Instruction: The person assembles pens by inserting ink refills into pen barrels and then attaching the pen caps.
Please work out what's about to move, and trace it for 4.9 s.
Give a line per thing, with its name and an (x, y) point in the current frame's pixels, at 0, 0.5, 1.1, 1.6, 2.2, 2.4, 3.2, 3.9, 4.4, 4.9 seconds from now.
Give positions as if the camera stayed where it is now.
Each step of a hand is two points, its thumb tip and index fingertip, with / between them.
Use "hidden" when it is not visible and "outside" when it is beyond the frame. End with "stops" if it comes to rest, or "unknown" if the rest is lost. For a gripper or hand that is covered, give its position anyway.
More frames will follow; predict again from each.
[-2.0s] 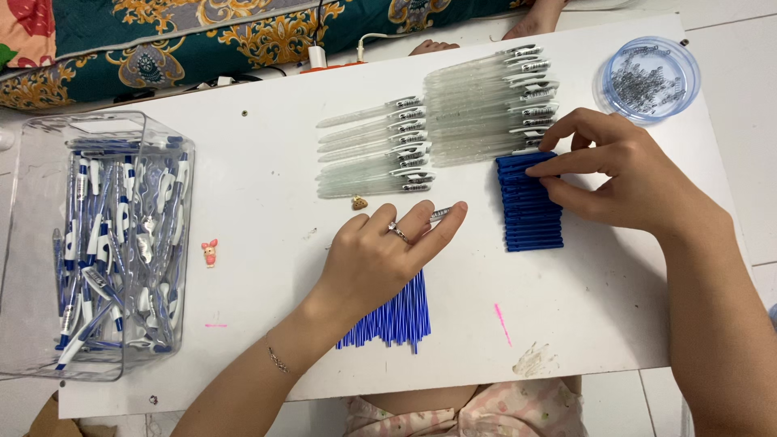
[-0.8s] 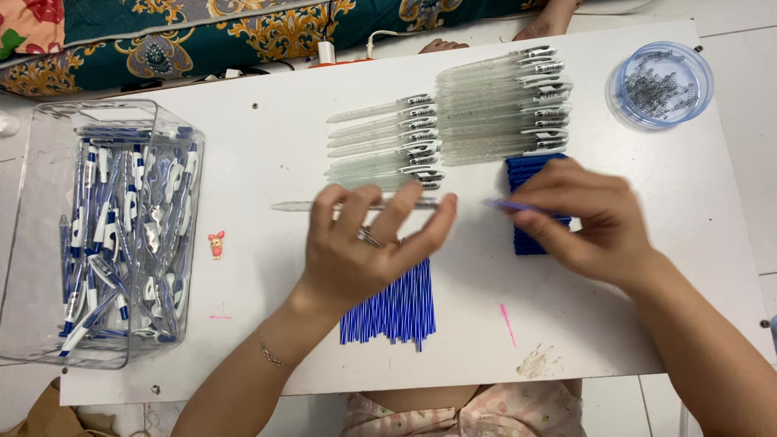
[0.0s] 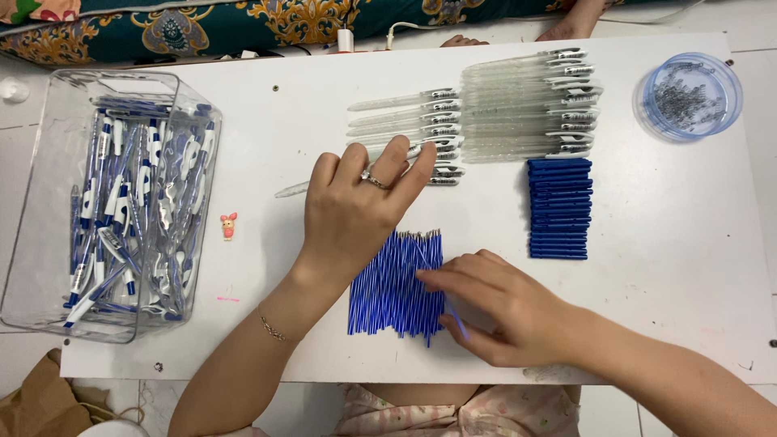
clear pen barrel with white clip: (352, 170) (368, 204) (376, 171) (408, 70) (410, 91) (414, 90) (405, 89) stops
blue ink refill: (454, 313) (418, 289) (418, 289) (418, 289) (418, 289) (418, 289) (418, 289) hidden hidden hidden
bundle of blue ink refills: (395, 285) (395, 285) (395, 285) (395, 285) (395, 285) (395, 285) (395, 285) (438, 269) (438, 265) (430, 284)
left hand: (394, 150)/(427, 148) (452, 207)/(476, 208) (420, 176)/(433, 160) (418, 58)/(428, 62) (433, 73)/(438, 79) (437, 74)/(444, 79) (345, 285)/(335, 262) (474, 284)/(393, 244) (442, 284)/(423, 269) (411, 284)/(422, 281)
right hand: (445, 318)/(421, 276) (468, 289)/(446, 271) (635, 128)/(620, 108) (683, 93)/(677, 58) (670, 98)/(672, 74) (670, 97)/(672, 73) (468, 236)/(478, 232) (484, 259)/(469, 238) (491, 252)/(477, 253) (544, 245)/(529, 253)

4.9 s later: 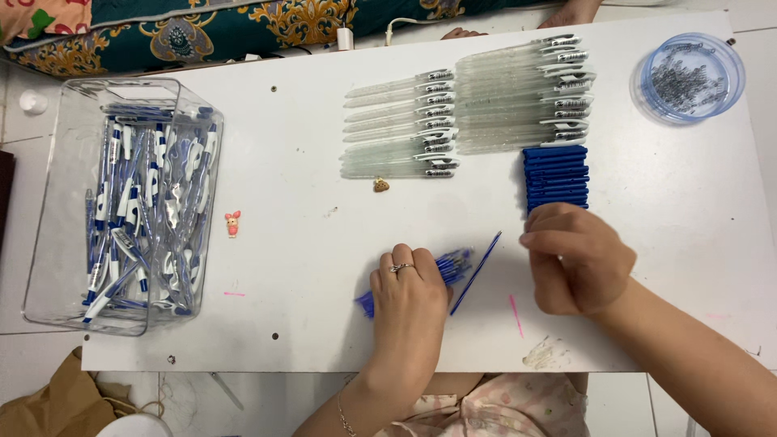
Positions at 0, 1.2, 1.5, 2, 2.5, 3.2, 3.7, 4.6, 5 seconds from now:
bundle of blue ink refills: (427, 278) (442, 279) (442, 281) (454, 292) (469, 328) (488, 369) (496, 390) (449, 309) (483, 323)
left hand: (413, 279)/(424, 275) (496, 350)/(407, 261) (466, 313)/(416, 265) (444, 303)/(439, 276) (474, 352)/(466, 316) (488, 350)/(479, 356) (487, 359)/(473, 381) (477, 302)/(467, 309) (497, 307)/(491, 287)
right hand: (544, 237)/(528, 245) (489, 230)/(478, 218) (473, 241)/(476, 236) (471, 254)/(460, 240) (490, 251)/(474, 245) (496, 250)/(479, 242) (502, 245)/(483, 237) (494, 362)/(447, 250) (446, 337)/(455, 335)

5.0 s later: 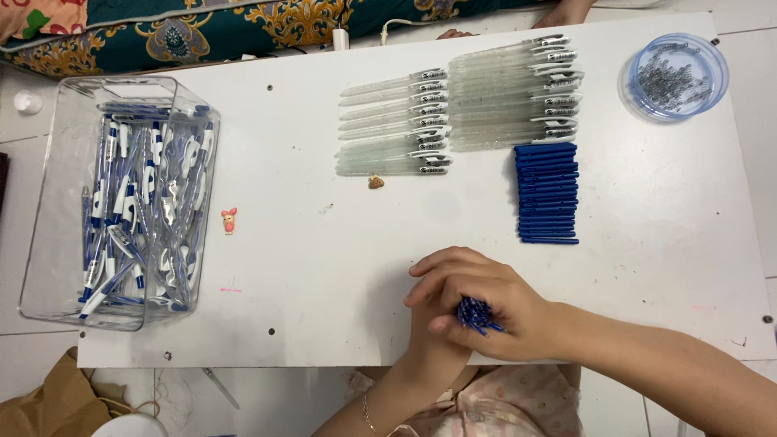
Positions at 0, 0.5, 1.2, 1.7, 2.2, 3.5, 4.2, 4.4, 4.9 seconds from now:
bundle of blue ink refills: (474, 313) (509, 303) (490, 277) (501, 274) (500, 269) (492, 277) (358, 260) (367, 258) (373, 269)
left hand: (487, 299)/(482, 279) (480, 288)/(470, 263) (475, 285)/(468, 262) (482, 283)/(467, 256) (486, 288)/(459, 258) (491, 301)/(469, 270) (328, 286)/(346, 292) (347, 289)/(334, 270) (367, 304)/(371, 297)
right hand: (435, 324)/(445, 322) (465, 311)/(486, 306) (439, 279)/(471, 287) (446, 274)/(482, 287) (446, 263)/(479, 282) (455, 276)/(469, 302) (428, 275)/(417, 231) (422, 277)/(407, 247) (374, 302)/(344, 275)

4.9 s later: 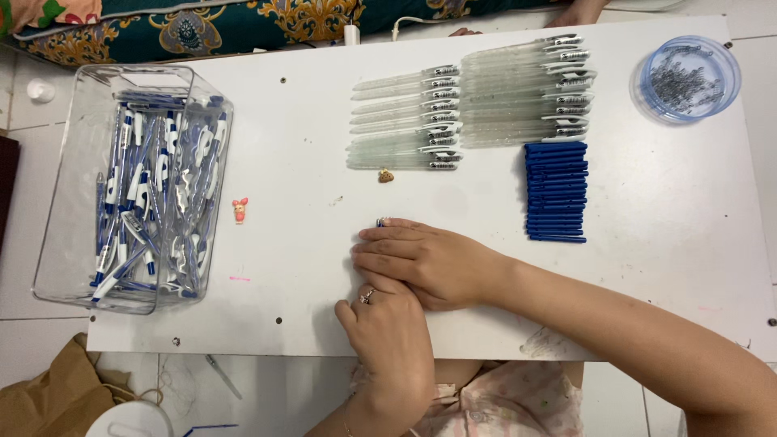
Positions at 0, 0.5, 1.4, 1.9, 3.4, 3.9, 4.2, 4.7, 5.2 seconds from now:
bundle of blue ink refills: (382, 261) (387, 282) (399, 270) stops
left hand: (375, 295)/(379, 289) (407, 293)/(359, 273) (434, 297)/(379, 251) (445, 315)/(369, 253) (433, 324)/(370, 245) (320, 281)/(236, 213) (147, 192)/(105, 195) (210, 168)/(115, 144) (189, 159)/(134, 151)
right hand: (383, 292)/(354, 265) (395, 300)/(352, 264) (437, 233)/(399, 195) (441, 230)/(406, 207) (441, 227)/(408, 211) (443, 229)/(408, 210) (434, 226)/(401, 215) (437, 236)/(406, 218) (436, 235)/(403, 219)

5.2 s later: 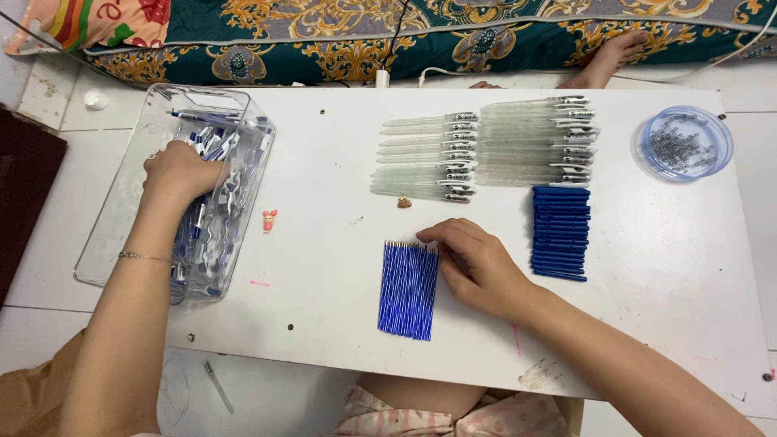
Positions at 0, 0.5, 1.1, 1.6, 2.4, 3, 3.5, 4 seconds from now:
handful of blue and white pens: (204, 158) (200, 152) (169, 139) (119, 113) (320, 205) (294, 214) (290, 223) (290, 223)
clear pen barrel with white clip: hidden hidden hidden hidden hidden hidden (372, 208) (426, 216)
left hand: (232, 168)/(184, 156) (208, 173)/(198, 173) (187, 151)/(181, 152) (155, 110)/(142, 114) (323, 230)/(303, 184) (316, 222)/(268, 186) (349, 212)/(347, 177) (444, 220)/(450, 211)
right hand: (449, 255)/(421, 237) (447, 256)/(419, 240) (447, 255)/(419, 241) (448, 256)/(420, 242) (442, 253)/(418, 238) (443, 253)/(421, 228) (438, 250)/(427, 222) (481, 219)/(474, 214)

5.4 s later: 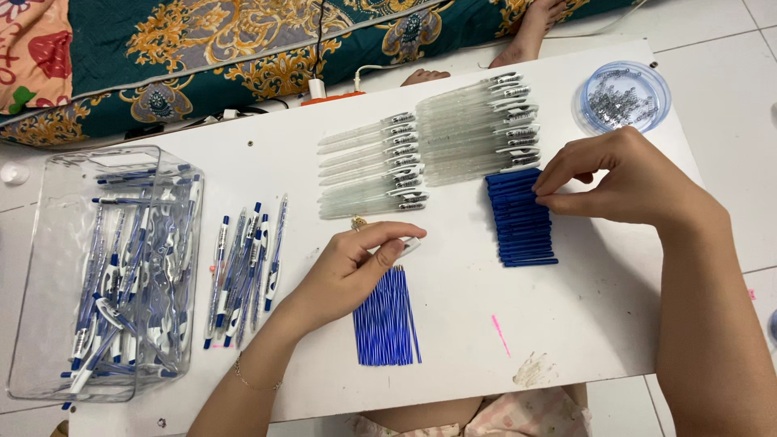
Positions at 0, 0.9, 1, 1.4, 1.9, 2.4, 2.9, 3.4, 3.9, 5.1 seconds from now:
clear pen barrel with white clip: (391, 250) (389, 251) (389, 251) (358, 245) (352, 244) (301, 232) (300, 224) (303, 225) (350, 257) (354, 169)
blue ink refill: hidden hidden hidden hidden (428, 252) (473, 198) (418, 276) (398, 307) hidden hidden
left hand: (399, 244)/(422, 236) (407, 252)/(421, 240) (406, 251)/(421, 237) (387, 233)/(419, 237) (416, 252)/(423, 259) (349, 211)/(378, 211) (348, 210)/(374, 203) (366, 217)/(379, 210) (437, 303)/(429, 280) (371, 169)/(373, 164)
right hand: (546, 202)/(542, 200) (551, 201)/(542, 195) (551, 201)/(543, 194) (500, 212)/(494, 192) (438, 258)/(421, 253) (518, 192)/(522, 196) (424, 328)/(407, 321) (405, 351)/(385, 353) (444, 250)/(401, 252) (634, 74)/(636, 50)

